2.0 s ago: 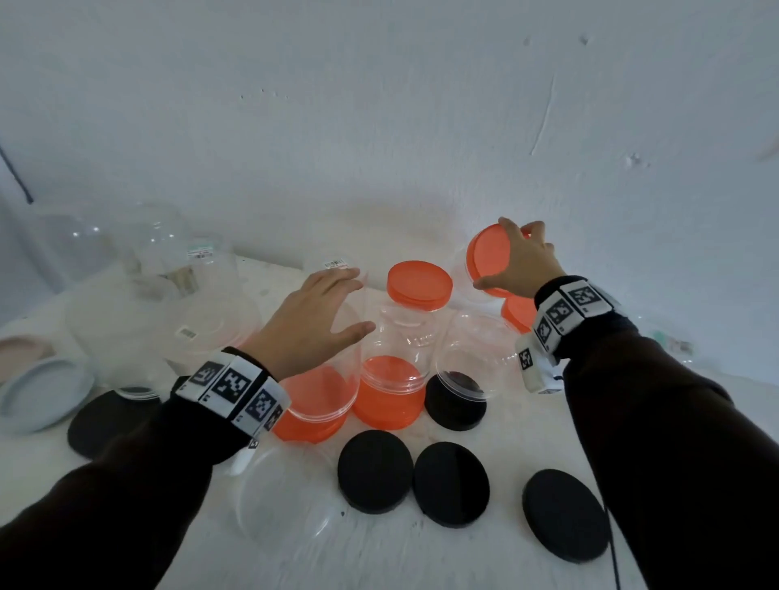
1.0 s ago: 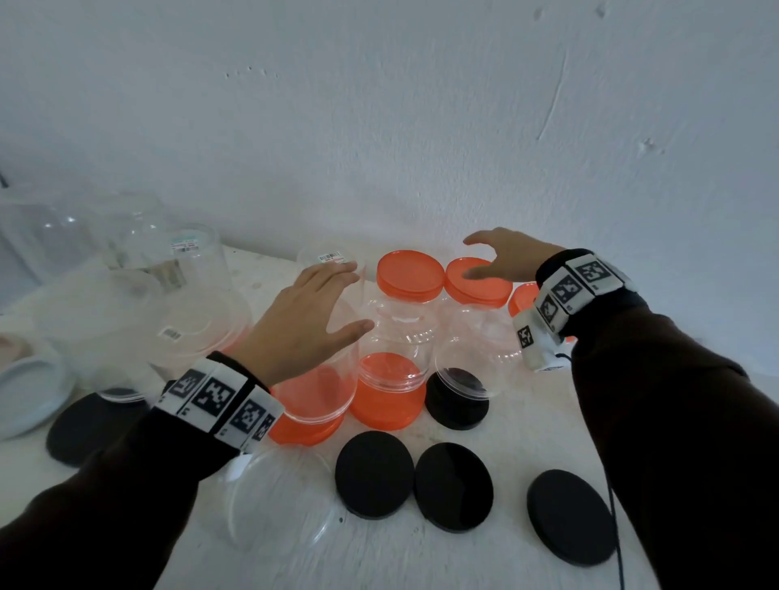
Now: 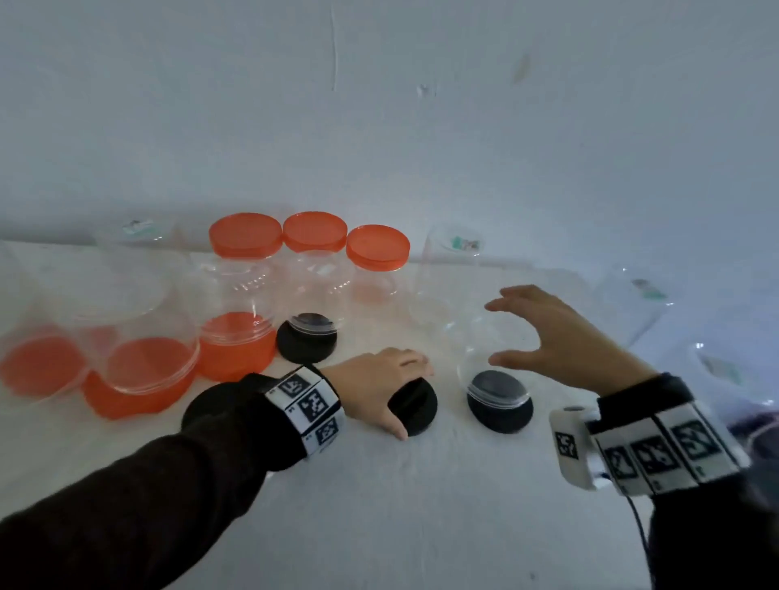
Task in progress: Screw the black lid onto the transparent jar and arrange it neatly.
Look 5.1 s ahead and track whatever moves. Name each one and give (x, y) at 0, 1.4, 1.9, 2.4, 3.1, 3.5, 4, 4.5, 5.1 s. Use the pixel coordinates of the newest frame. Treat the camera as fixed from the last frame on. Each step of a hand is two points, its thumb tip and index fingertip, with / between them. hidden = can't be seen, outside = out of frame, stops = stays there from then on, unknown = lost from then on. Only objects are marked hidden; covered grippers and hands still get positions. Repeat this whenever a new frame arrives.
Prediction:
black lid: (411, 406) (304, 352) (333, 336) (345, 335) (382, 319) (371, 324) (385, 324) (417, 327) (460, 351)
wide transparent jar: (497, 361) (383, 346) (393, 346) (393, 346) (393, 346) (393, 346) (393, 346) hidden hidden
tall transparent jar: (448, 276) (448, 276) (448, 276) (454, 275) (494, 273) (492, 327) (444, 377) (445, 394) (455, 412)
left hand: (409, 433)/(435, 367) (318, 393)/(322, 307) (347, 374)/(351, 289) (360, 376)/(362, 290) (411, 362)/(397, 268) (407, 373)/(377, 271) (413, 359)/(395, 276) (445, 363)/(421, 283) (489, 391)/(470, 314)
right hand: (486, 359)/(482, 305) (376, 373)/(371, 301) (441, 268)/(441, 220) (446, 283)/(438, 214) (491, 325)/(526, 251) (483, 391)/(513, 315) (454, 446)/(454, 369) (451, 447)/(455, 372) (451, 436)/(451, 376)

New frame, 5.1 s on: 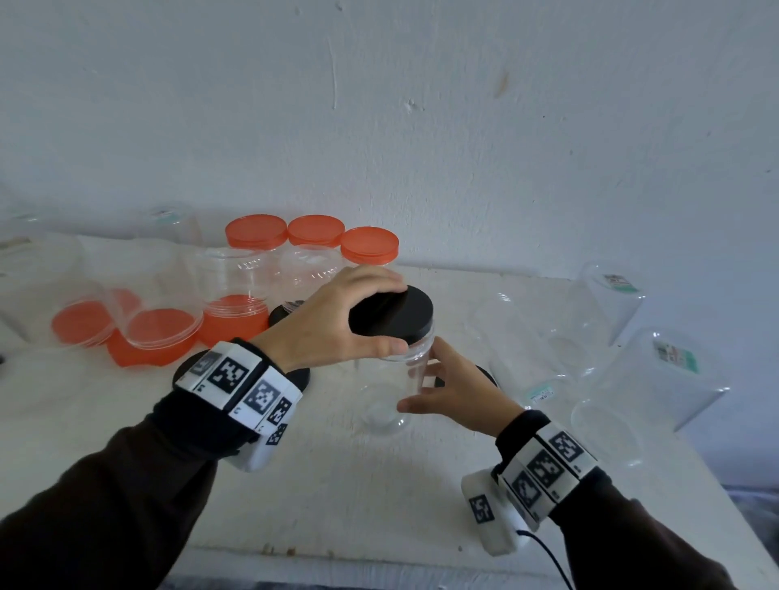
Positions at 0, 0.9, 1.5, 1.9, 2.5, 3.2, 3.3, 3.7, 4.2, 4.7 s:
black lid: (392, 314) (388, 319) (386, 324) (384, 328) (382, 325) (381, 328) (380, 329) (383, 335) stops
tall transparent jar: (392, 375) (386, 377) (384, 378) (381, 378) (381, 379) (380, 382) (380, 383) (380, 388) stops
left hand: (405, 343)/(409, 284) (403, 375)/(384, 293) (399, 381)/(399, 315) (395, 374)/(400, 315) (393, 378)/(398, 320) (390, 381)/(397, 320) (392, 382)/(398, 320) (396, 385)/(400, 319) stops
right hand: (393, 402)/(406, 352) (382, 357)/(357, 284) (407, 361)/(349, 309) (408, 362)/(346, 315) (379, 364)/(346, 309) (374, 368)/(342, 307) (364, 366)/(346, 307) (369, 374)/(347, 308) (342, 351)/(379, 306) (341, 348)/(378, 305)

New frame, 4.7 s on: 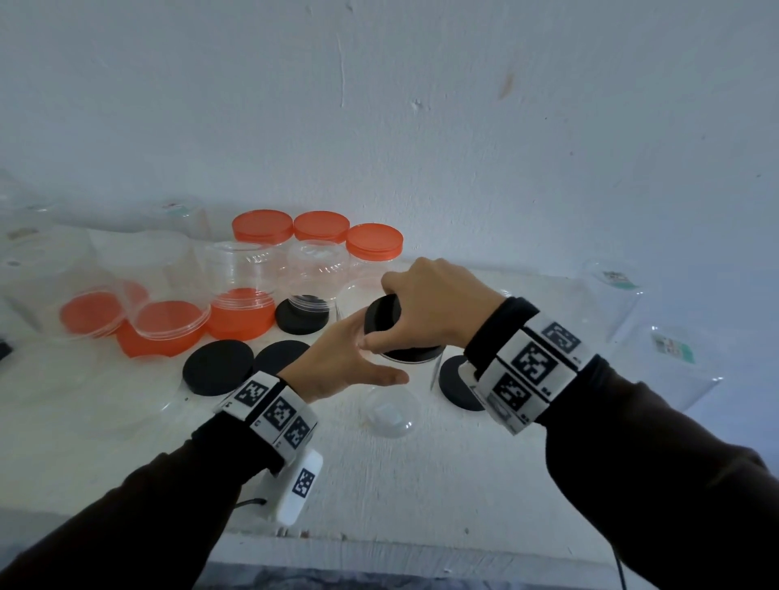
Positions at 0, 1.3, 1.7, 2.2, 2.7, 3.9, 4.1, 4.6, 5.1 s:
black lid: (397, 328) (398, 337) (397, 333) (398, 334) (398, 334) (498, 181) (476, 212) (446, 221) (435, 214)
tall transparent jar: (396, 378) (395, 384) (397, 385) (398, 387) (397, 387) (461, 223) (455, 248) (437, 251) (430, 255)
left hand: (411, 378)/(411, 315) (409, 384)/(407, 315) (408, 384)/(408, 318) (416, 387)/(411, 318) (417, 390)/(408, 319) (408, 307)/(399, 276) (411, 323)/(400, 278) stops
right hand: (356, 337)/(390, 297) (398, 379)/(351, 318) (364, 353)/(373, 296) (361, 348)/(387, 297) (372, 358)/(368, 301) (475, 207)/(486, 146) (460, 234)/(469, 184) (435, 239)/(440, 202) (426, 226)/(433, 205)

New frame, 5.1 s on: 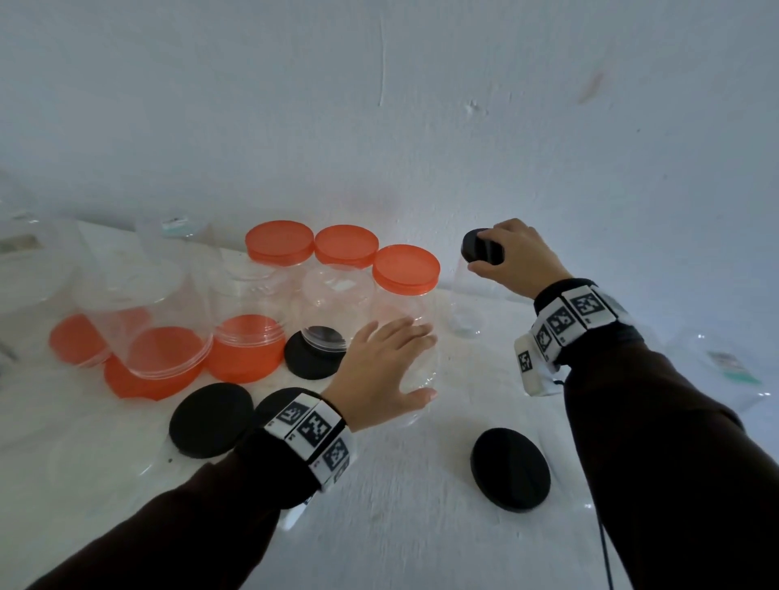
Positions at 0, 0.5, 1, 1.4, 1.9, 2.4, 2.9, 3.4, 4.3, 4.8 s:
black lid: (510, 468) (510, 468) (510, 468) (510, 468) (510, 468) (514, 474) (494, 467) (417, 415) (454, 419) (451, 411)
tall transparent jar: (472, 294) (474, 293) (487, 307) stops
tall transparent jar: (577, 413) (577, 413) (577, 413) (577, 413) (596, 421) (614, 448) (607, 452) (508, 443) (435, 472) (429, 485)
left hand: (438, 388)/(439, 329) (438, 388)/(438, 332) (439, 392)/(435, 335) (441, 396)/(434, 338) (483, 415)/(485, 372) (502, 513)/(538, 452) (495, 506)/(521, 439) (427, 472)/(433, 375) (467, 470)/(478, 384) (459, 504)/(434, 362)
right hand: (471, 262)/(481, 234) (475, 257)/(483, 229) (532, 381)/(544, 342) (545, 438)/(579, 369) (573, 440)/(627, 369) (586, 485)/(656, 407) (572, 493)/(647, 434) (480, 482)/(537, 420) (423, 504)/(466, 415) (472, 475)/(462, 349)

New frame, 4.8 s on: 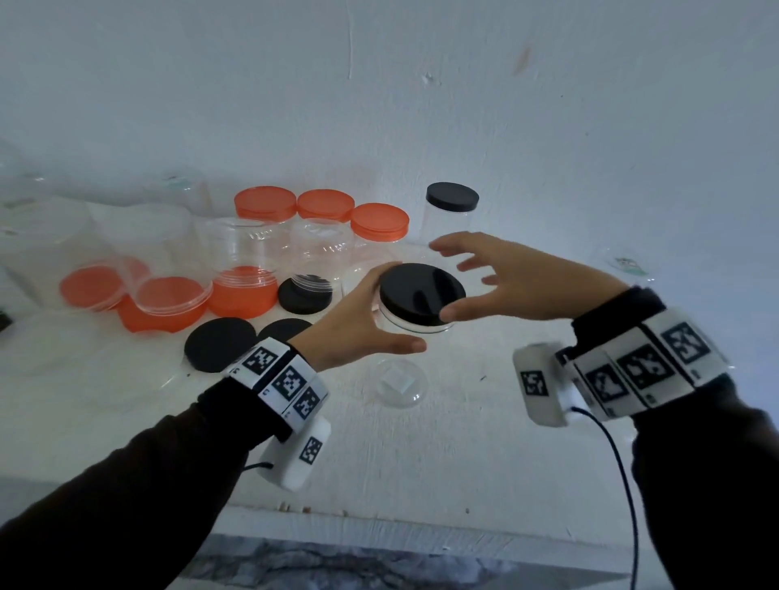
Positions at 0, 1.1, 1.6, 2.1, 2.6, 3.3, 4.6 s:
black lid: (421, 294) (410, 297) (413, 299) (416, 301) (418, 306) (418, 309) (427, 316)
tall transparent jar: (408, 349) (404, 351) (406, 352) (410, 354) (409, 358) (412, 362) (417, 370)
left hand: (429, 348)/(407, 268) (419, 347)/(418, 287) (416, 349)/(419, 289) (420, 350)/(419, 288) (419, 354)/(424, 294) (421, 359)/(421, 294) (428, 364)/(425, 298)
right hand: (437, 315)/(426, 241) (417, 335)/(369, 278) (375, 314)/(410, 279) (389, 329)/(410, 289) (438, 341)/(372, 290) (391, 335)/(391, 278) (384, 329)/(415, 287)

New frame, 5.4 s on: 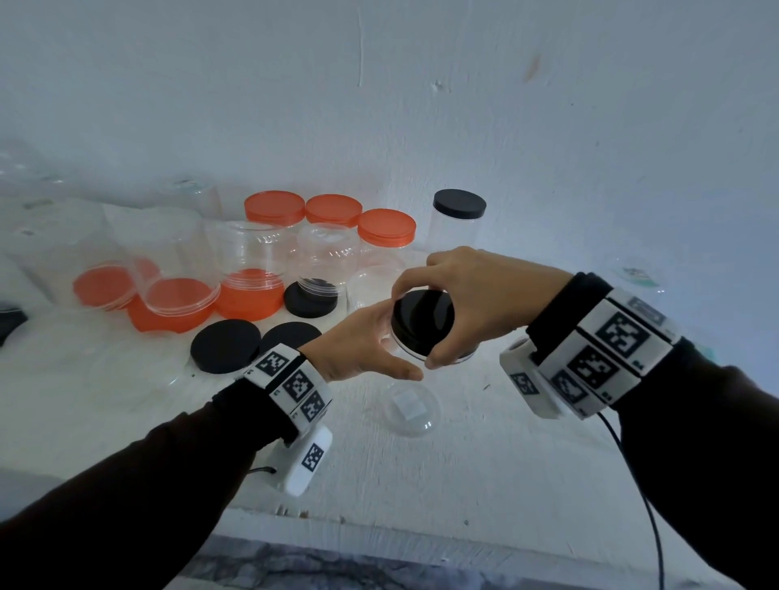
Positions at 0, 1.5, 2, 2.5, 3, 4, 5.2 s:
black lid: (425, 321) (508, 219) (510, 215) (519, 215) stops
black lid: (288, 337) (288, 337) (288, 337) (288, 337) (289, 341) (291, 349) (352, 275)
tall transparent jar: (419, 378) (497, 263) (499, 258) (506, 257) stops
tall transparent jar: (688, 348) (688, 348) (688, 348) (688, 348) (688, 348) (476, 306) (440, 340)
left hand: (427, 371)/(437, 308) (418, 291)/(409, 268) (417, 293)/(409, 268) (417, 291)/(408, 269) (419, 291)/(408, 268) (299, 327)/(309, 313) (362, 302)/(371, 245)
right hand: (419, 361)/(388, 297) (496, 241)/(509, 212) (493, 235)/(512, 199) (521, 263)/(523, 261) (615, 361)/(646, 306) (463, 359)/(495, 286) (438, 389)/(467, 348)

